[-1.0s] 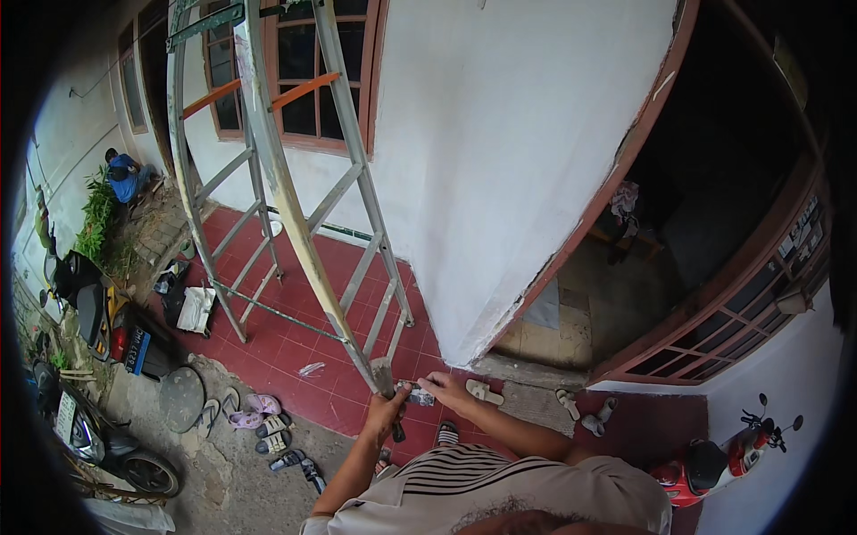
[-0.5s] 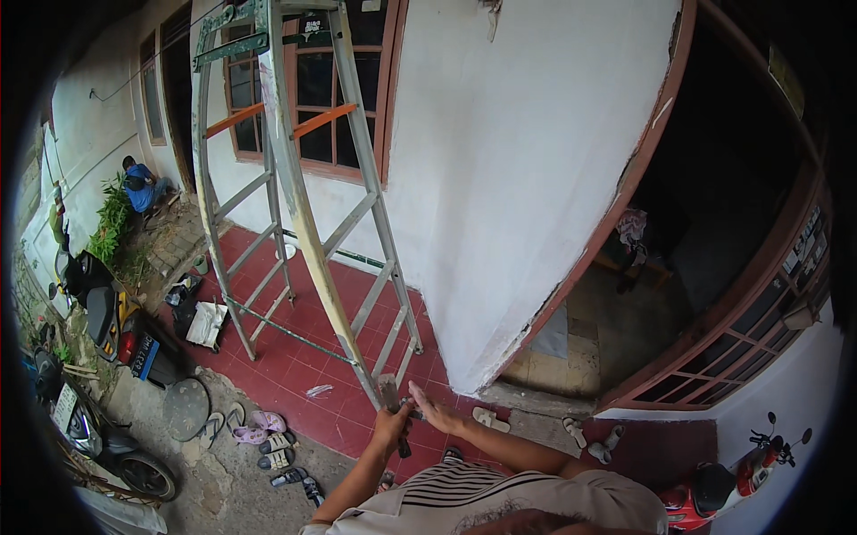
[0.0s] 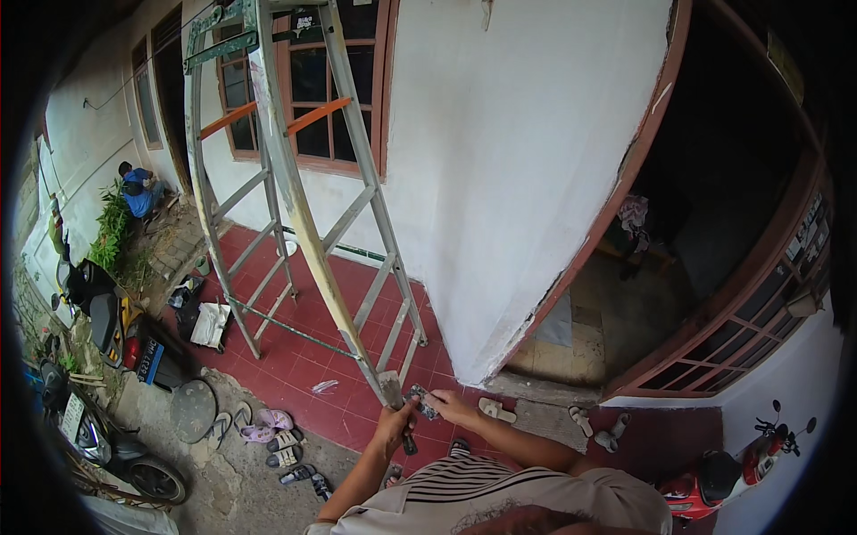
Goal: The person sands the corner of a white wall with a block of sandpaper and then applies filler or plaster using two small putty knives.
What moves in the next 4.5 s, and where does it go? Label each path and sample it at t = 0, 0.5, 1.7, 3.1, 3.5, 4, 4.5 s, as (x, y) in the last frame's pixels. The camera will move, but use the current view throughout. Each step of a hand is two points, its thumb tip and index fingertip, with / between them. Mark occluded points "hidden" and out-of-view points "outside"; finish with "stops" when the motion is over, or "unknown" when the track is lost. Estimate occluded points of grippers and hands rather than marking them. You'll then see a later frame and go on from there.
putty knife with black handle: (396, 405) (396, 409) (405, 410) (391, 397) (378, 382) (399, 386) (391, 391)
flat rectangular plaster-stained scraper blade: (424, 403) (423, 407) (434, 411) (423, 389) (419, 373) (441, 374) (604, 250)
left hand: (416, 394)/(412, 408) (416, 399)/(414, 407) (425, 403)/(425, 408) (413, 381)/(414, 388) (402, 365)/(401, 373) (421, 370)/(424, 376) (409, 379)/(413, 386)
right hand: (426, 395)/(425, 398) (426, 401)/(426, 398) (432, 406)/(442, 400) (438, 389)/(438, 385) (435, 371)/(430, 367) (439, 378)/(434, 379) (601, 248)/(599, 239)

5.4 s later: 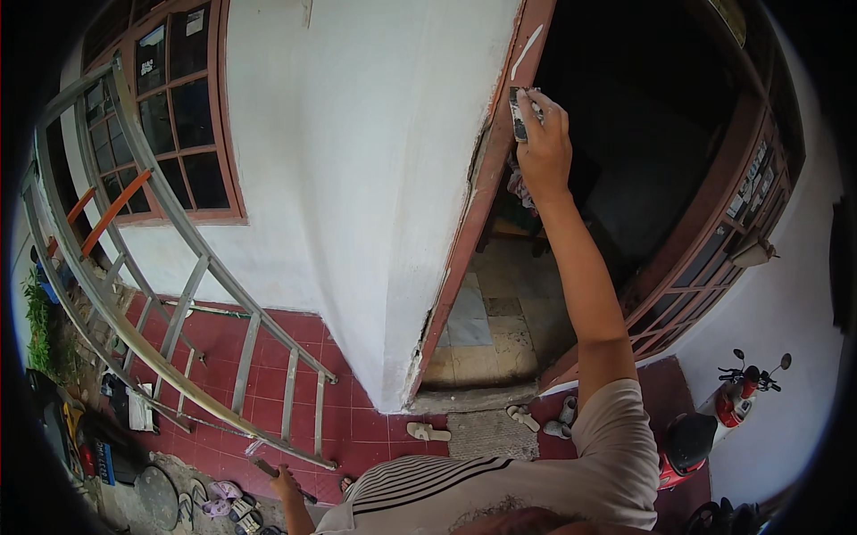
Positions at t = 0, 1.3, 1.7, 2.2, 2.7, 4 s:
putty knife with black handle: (280, 479) (289, 349) (290, 352) (324, 370) (345, 300) (535, 109)
flat rectangular plaster-stained scraper blade: (524, 114) (318, 320) (320, 337) (333, 355) (316, 360) (289, 429)
left hand: (282, 461)/(288, 465) (307, 325)/(304, 338) (306, 336)/(305, 337) (319, 348)/(320, 345) (305, 351)/(309, 349) (279, 417)/(286, 420)
right hand: (528, 117)/(523, 88) (327, 368)/(323, 354) (326, 377)/(326, 350) (331, 382)/(329, 347) (366, 331)/(363, 312) (524, 150)/(531, 120)

